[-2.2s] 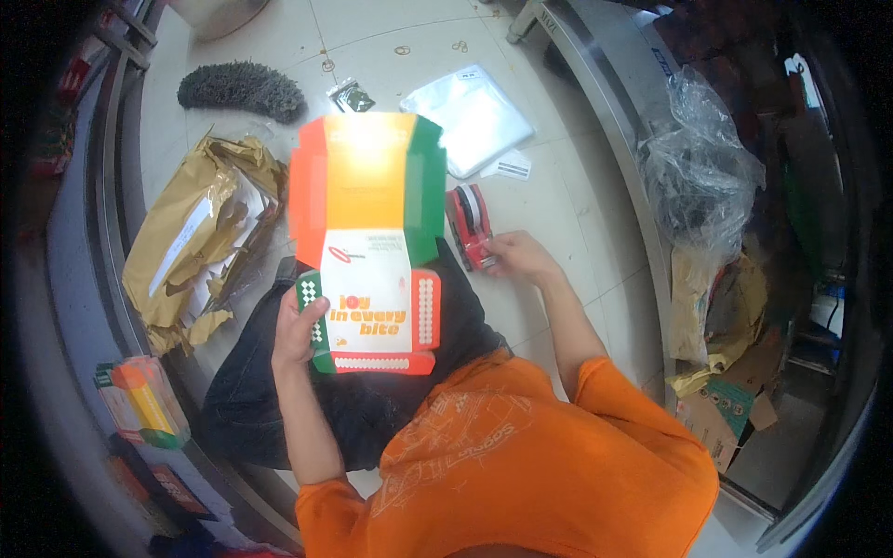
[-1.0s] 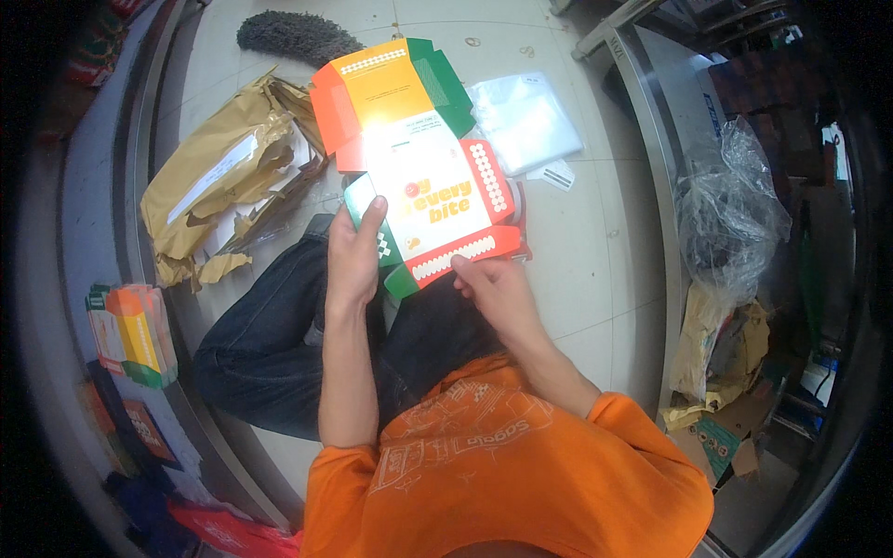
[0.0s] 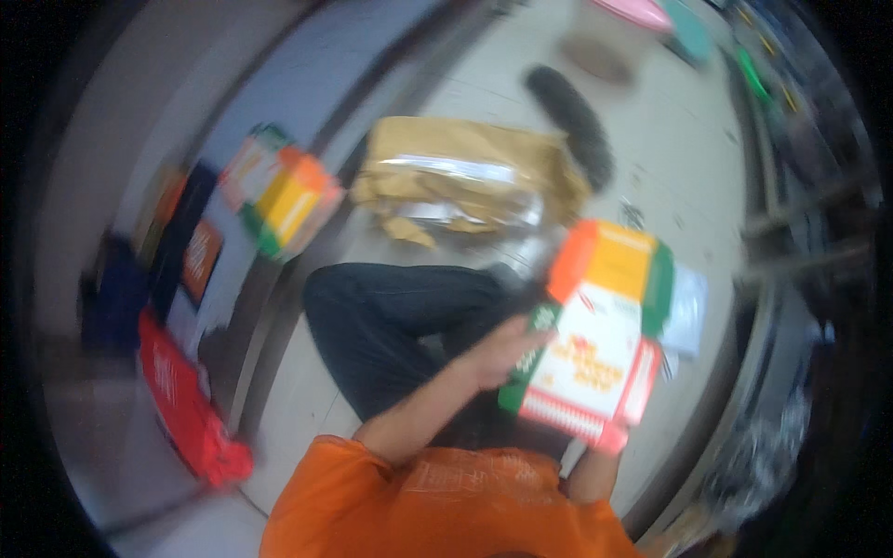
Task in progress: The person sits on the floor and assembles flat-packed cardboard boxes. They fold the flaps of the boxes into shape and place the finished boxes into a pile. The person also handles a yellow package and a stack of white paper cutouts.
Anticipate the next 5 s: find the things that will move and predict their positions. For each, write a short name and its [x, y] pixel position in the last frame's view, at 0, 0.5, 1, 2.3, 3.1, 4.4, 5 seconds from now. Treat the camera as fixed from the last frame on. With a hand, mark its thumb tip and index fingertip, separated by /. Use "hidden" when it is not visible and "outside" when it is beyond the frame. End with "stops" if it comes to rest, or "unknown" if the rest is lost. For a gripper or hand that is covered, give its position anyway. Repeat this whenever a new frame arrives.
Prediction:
bundle of flat printed box blanks: [597, 328] [270, 180] [278, 190] stops
bundle of flat printed box blanks: hidden hidden hidden [450, 218] [443, 215] [431, 209] [583, 303]
left hand: [551, 334]/[564, 331] [247, 207]/[257, 198] [259, 207]/[258, 229] [432, 270]/[437, 249] [436, 276]/[440, 257] [406, 228]/[393, 212] [529, 330]/[546, 303]
right hand: [614, 344]/[609, 347] [628, 314]/[624, 330] [630, 314]/[627, 333] [480, 237]/[492, 202] [440, 229]/[453, 203] [446, 202]/[425, 200] [657, 248]/[697, 231]

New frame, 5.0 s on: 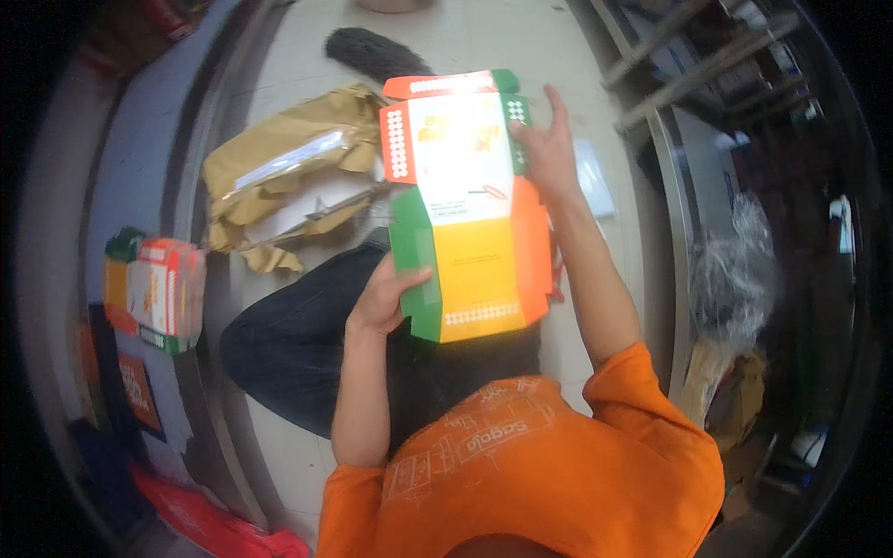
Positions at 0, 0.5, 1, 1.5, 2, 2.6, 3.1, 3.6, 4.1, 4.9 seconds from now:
bundle of flat printed box blanks: [466, 216] [471, 231] [475, 219] [480, 211] [479, 211] [492, 220] [488, 241] [503, 226] [458, 270] [479, 198]
left hand: [427, 271]/[432, 237] [440, 278]/[439, 249] [441, 252]/[440, 231] [460, 245]/[460, 226] [460, 245]/[461, 228] [450, 244]/[464, 236] [548, 331]/[544, 313] [445, 248]/[417, 206] [425, 327]/[426, 302] [461, 242]/[459, 232]
right hand: [511, 126]/[548, 93] [565, 272]/[568, 279] [539, 315]/[534, 317] [528, 319]/[519, 336] [504, 303]/[502, 331] [503, 272]/[516, 244] [571, 278]/[559, 270] [559, 168]/[546, 160] [545, 283]/[549, 288] [547, 308]/[535, 314]

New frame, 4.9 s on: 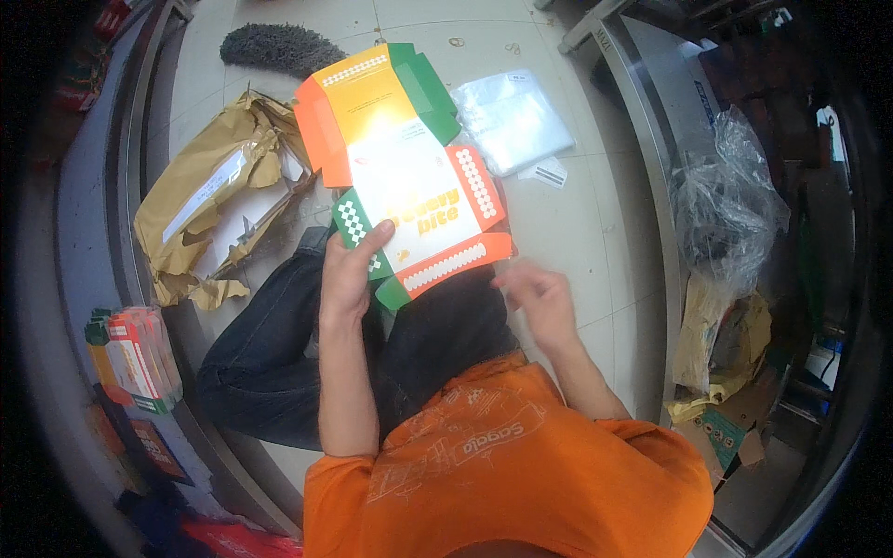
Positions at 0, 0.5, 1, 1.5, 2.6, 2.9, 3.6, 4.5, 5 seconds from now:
bundle of flat printed box blanks: [400, 170] [397, 168] [412, 185] [401, 196] [288, 428] [302, 421] [123, 369] [123, 363] [116, 360]
left hand: [388, 227]/[389, 213] [390, 227]/[392, 214] [383, 225]/[399, 211] [386, 246]/[404, 221] [293, 476]/[287, 449] [190, 496]/[204, 427] [117, 363]/[116, 380] [112, 387]/[119, 365] [141, 399]/[146, 376]
right hand: [508, 275]/[496, 284] [453, 264]/[448, 290] [443, 274]/[439, 262] [467, 260]/[469, 253] [331, 310]/[291, 291] [325, 332]/[306, 311] [140, 338]/[171, 328] [107, 306]/[128, 317] [105, 298]/[122, 309]

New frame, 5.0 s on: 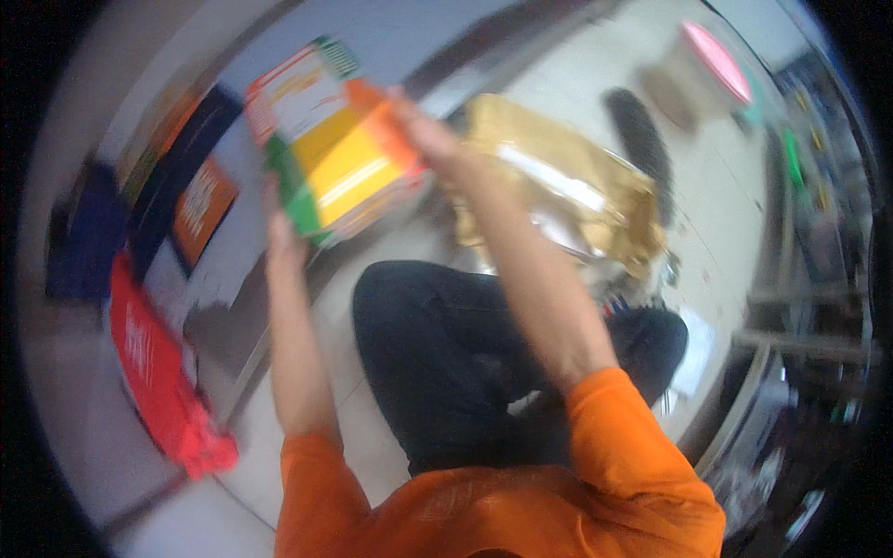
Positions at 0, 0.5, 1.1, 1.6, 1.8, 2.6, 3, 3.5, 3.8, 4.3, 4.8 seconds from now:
bundle of flat printed box blanks: hidden [515, 220] [515, 220] [517, 220] [521, 219] [579, 214] [677, 217] [631, 351] [612, 347] [620, 345] [653, 341]
left hand: [269, 179]/[292, 170] [325, 270]/[321, 256] [527, 253]/[530, 240] [526, 265]/[528, 255] [525, 261]/[525, 251] [518, 241]/[514, 196] [595, 309]/[601, 283] [584, 386]/[586, 373] [579, 385]/[582, 368] [593, 368]/[594, 348] [631, 359]/[628, 344]
right hand: [392, 91]/[367, 112] [693, 370]/[687, 368] [600, 247]/[596, 247] [578, 227]/[588, 236] [585, 225]/[594, 235] [621, 238]/[611, 228] [816, 364]/[792, 337] [637, 402]/[640, 389] [643, 412]/[640, 413] [594, 430]/[587, 428] [628, 450]/[620, 450]

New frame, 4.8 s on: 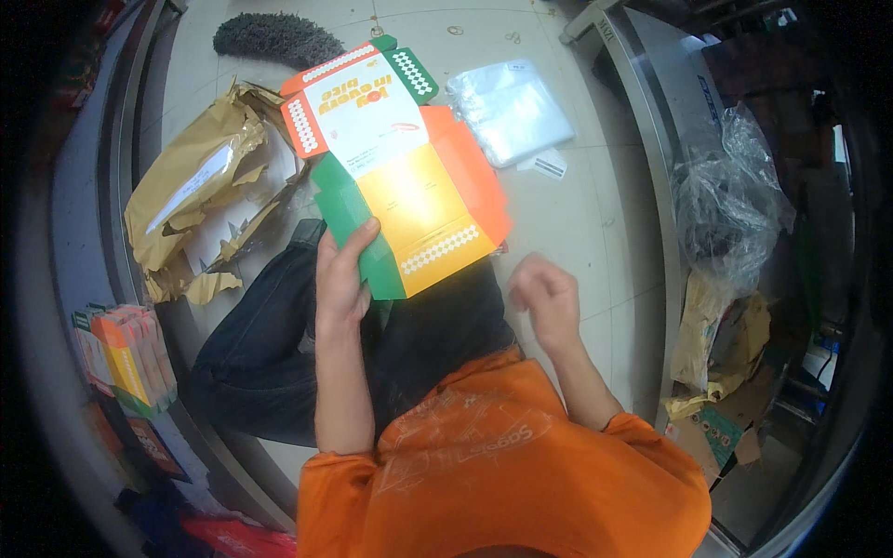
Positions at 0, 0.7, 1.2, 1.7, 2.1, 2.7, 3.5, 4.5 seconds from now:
bundle of flat printed box blanks: [392, 167] [386, 163] [392, 168] [411, 184] [418, 177] [419, 168] [388, 196] [387, 163]
left hand: [372, 220]/[373, 201] [373, 218]/[375, 203] [352, 210]/[372, 199] [368, 239]/[385, 228] [467, 247]/[463, 228] [339, 204]/[340, 178] [359, 259]/[359, 238] [371, 215]/[370, 194]
right hand: [515, 277]/[507, 285] [447, 260]/[453, 289] [436, 276]/[433, 267] [437, 216]/[439, 197] [539, 222]/[526, 204] [485, 90]/[468, 82] [496, 250]/[486, 254] [445, 266]/[445, 285]

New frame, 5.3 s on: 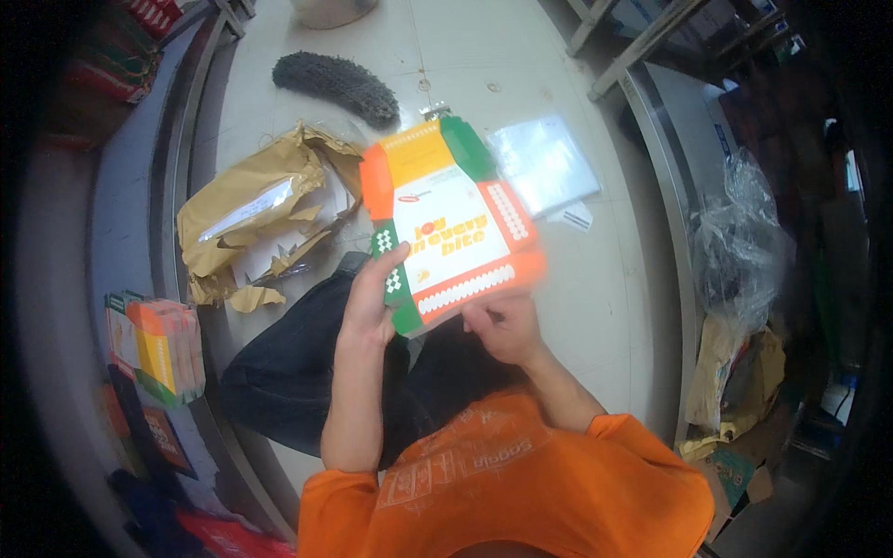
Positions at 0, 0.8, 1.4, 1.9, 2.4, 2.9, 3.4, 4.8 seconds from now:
bundle of flat printed box blanks: [444, 220] [450, 287] [296, 315] [114, 314] [138, 329] [142, 336] stops
bundle of flat printed box blanks: [279, 248] [279, 248] [279, 248] [279, 248] [279, 248] [279, 248] [247, 254] [293, 225]
left hand: [404, 249]/[417, 240] [352, 302]/[403, 273] [198, 443]/[213, 387] [161, 374]/[159, 362] [173, 363]/[196, 360] [186, 368]/[201, 389] [167, 377]/[156, 385] [315, 273]/[330, 249]
right hand: [463, 305]/[462, 293] [524, 185]/[510, 174] [366, 216]/[353, 190] [286, 164]/[266, 218] [181, 293]/[190, 268] [180, 296]/[179, 265] [253, 252]/[254, 246] [353, 183]/[354, 200]

